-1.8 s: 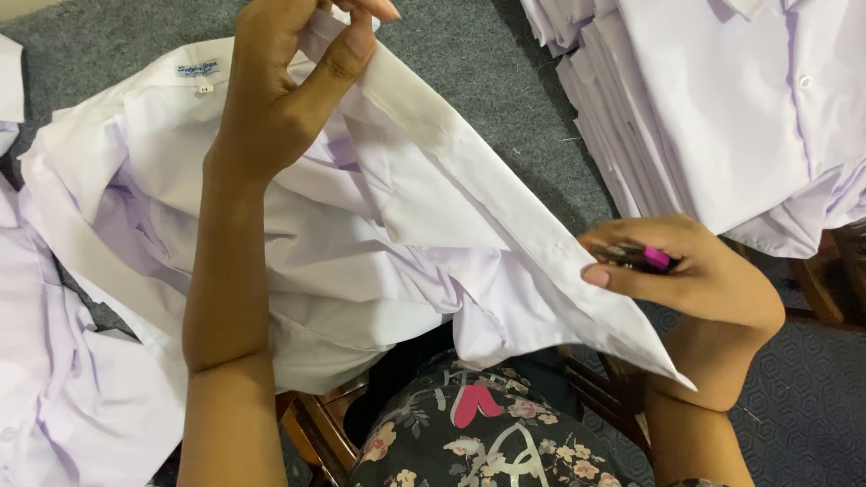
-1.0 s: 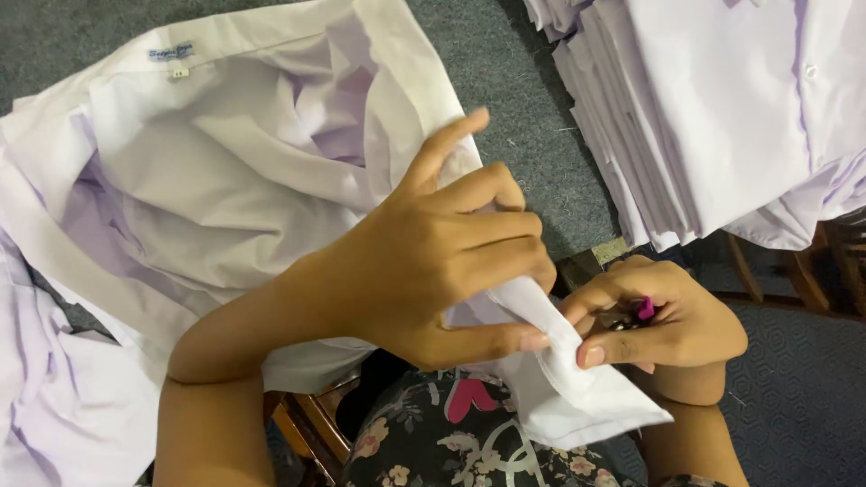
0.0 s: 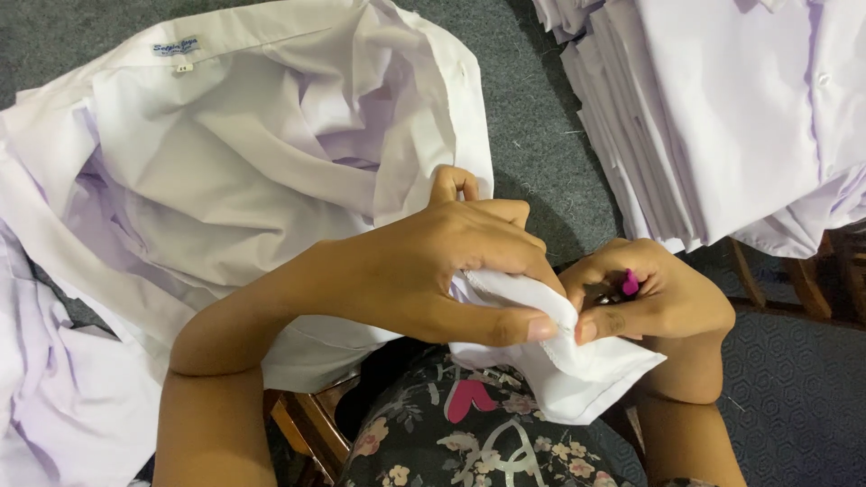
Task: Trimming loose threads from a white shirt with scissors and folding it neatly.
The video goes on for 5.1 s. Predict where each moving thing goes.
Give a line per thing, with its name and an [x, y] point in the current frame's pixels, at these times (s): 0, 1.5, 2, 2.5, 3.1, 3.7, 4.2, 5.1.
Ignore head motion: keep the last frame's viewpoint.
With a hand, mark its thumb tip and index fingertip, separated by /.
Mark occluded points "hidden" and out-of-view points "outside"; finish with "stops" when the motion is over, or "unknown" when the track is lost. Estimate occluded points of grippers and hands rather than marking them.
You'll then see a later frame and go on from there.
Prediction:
pink-handled thread snips: [622, 288] [637, 291] [639, 269] [634, 256] [606, 273] [593, 260] [583, 248] [626, 234]
left hand: [543, 335]/[557, 322] [556, 276]/[529, 272] [550, 265]/[542, 251] [551, 252]/[556, 255] [557, 233]/[555, 234] [557, 233]/[548, 232] [553, 230]/[543, 222] [552, 231]/[542, 235]
right hand: [581, 338]/[572, 318] [605, 273]/[587, 267] [590, 242]/[585, 254] [585, 239]/[585, 258] [637, 244]/[578, 299] [621, 243]/[573, 283] [595, 242]/[579, 279] [568, 227]/[572, 230]

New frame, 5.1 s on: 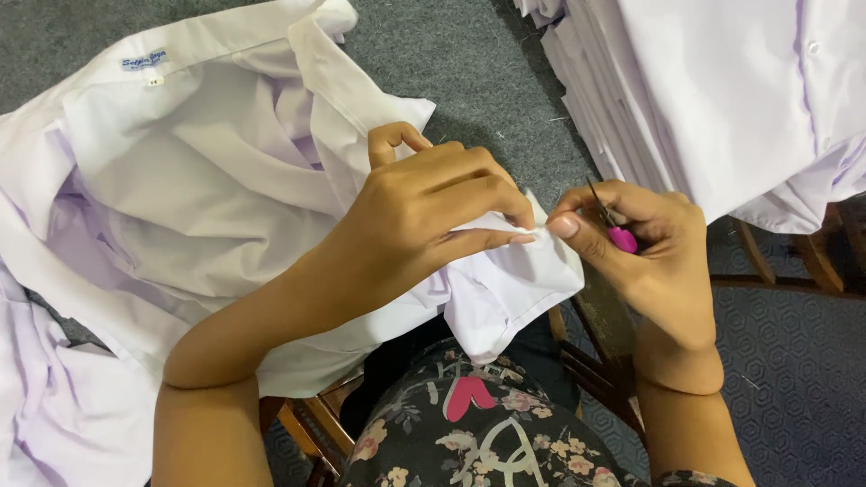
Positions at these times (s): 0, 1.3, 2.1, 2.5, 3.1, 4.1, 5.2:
white collared shirt: [250, 203] [249, 203] [259, 201] [261, 202] [262, 201] [259, 204] [299, 221]
pink-handled thread snips: [612, 225] [644, 244] [599, 280] [597, 283] [593, 286] [645, 242] [711, 293]
left hand: [530, 227]/[519, 232] [532, 253]/[536, 250] [545, 299]/[553, 281] [545, 306]/[552, 293] [545, 316]/[551, 306] [544, 317]/[552, 301] [409, 125]/[412, 62]
right hand: [552, 220]/[558, 222] [583, 225]/[592, 232] [581, 310]/[575, 260] [582, 312]/[574, 274] [578, 315]/[579, 284] [615, 272]/[609, 236] [664, 303]/[699, 304]

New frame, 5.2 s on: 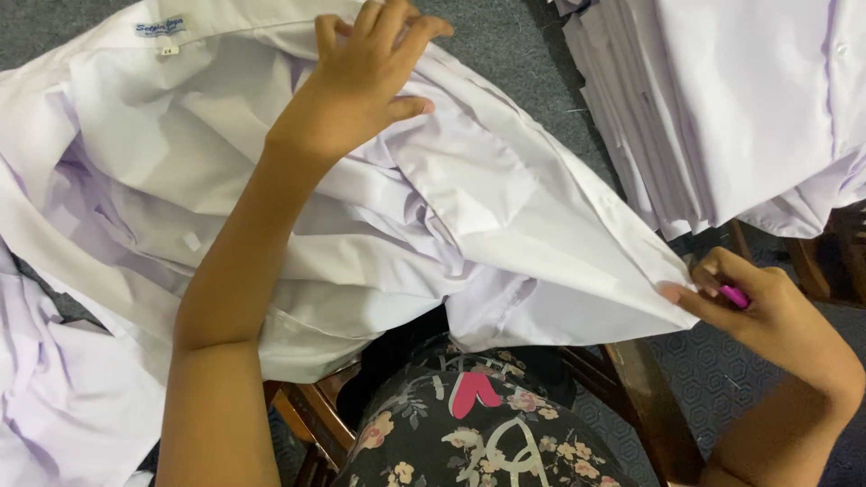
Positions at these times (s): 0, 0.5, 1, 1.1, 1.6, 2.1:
white collared shirt: [311, 200] [355, 190] [363, 181] [357, 180] [349, 181] [338, 183]
pink-handled thread snips: [724, 289] [795, 253] [792, 229] [705, 239] [585, 193] [628, 194]
right hand: [676, 298]/[711, 300] [739, 222]/[779, 243] [735, 171]/[770, 175] [657, 195]/[688, 202] [538, 198]/[572, 189] [564, 217]/[620, 211]

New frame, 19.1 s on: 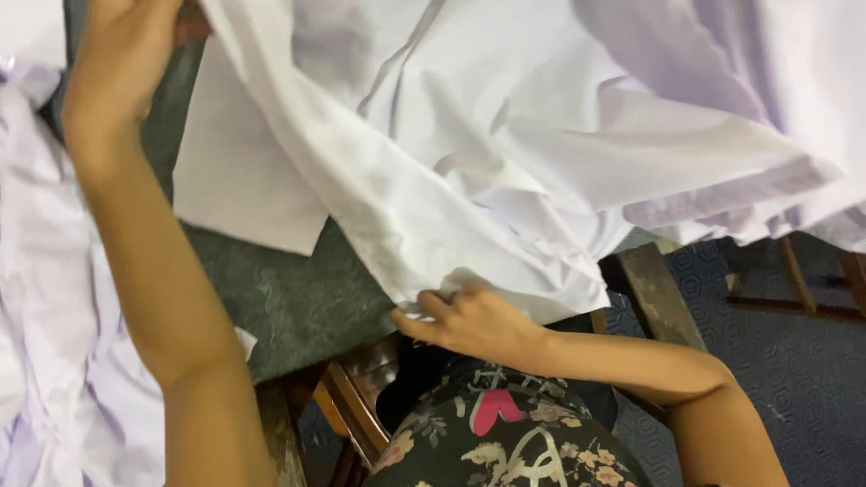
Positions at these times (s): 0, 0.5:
white collared shirt: [460, 135] [478, 89]
right hand: [429, 318]/[407, 314] [544, 293]/[512, 287]

